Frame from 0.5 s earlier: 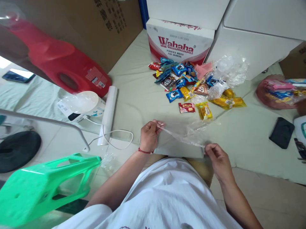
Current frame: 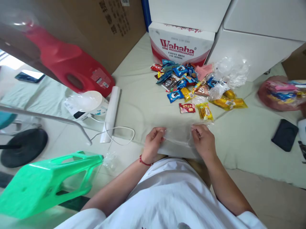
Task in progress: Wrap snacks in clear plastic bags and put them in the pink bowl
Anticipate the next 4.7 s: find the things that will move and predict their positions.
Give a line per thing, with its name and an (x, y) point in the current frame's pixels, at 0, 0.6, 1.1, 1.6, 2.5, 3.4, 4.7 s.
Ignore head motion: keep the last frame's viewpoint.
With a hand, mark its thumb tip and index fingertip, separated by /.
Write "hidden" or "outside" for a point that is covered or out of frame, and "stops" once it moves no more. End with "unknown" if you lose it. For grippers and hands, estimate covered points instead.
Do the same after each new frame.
clear plastic bag: (179, 137) (179, 136) (176, 135) (184, 138) (172, 128) (177, 133) (174, 129)
left hand: (163, 130)/(164, 129) (167, 124)/(165, 132) (153, 128)/(151, 119) (165, 142)/(172, 137) (154, 134)/(158, 132) (166, 123)/(166, 112) (164, 123)/(165, 113)
right hand: (193, 130)/(189, 128) (191, 129)/(188, 128) (198, 131)/(198, 135) (214, 134)/(213, 132) (169, 101)/(167, 100) (193, 127)/(191, 121) (198, 101)/(197, 101)

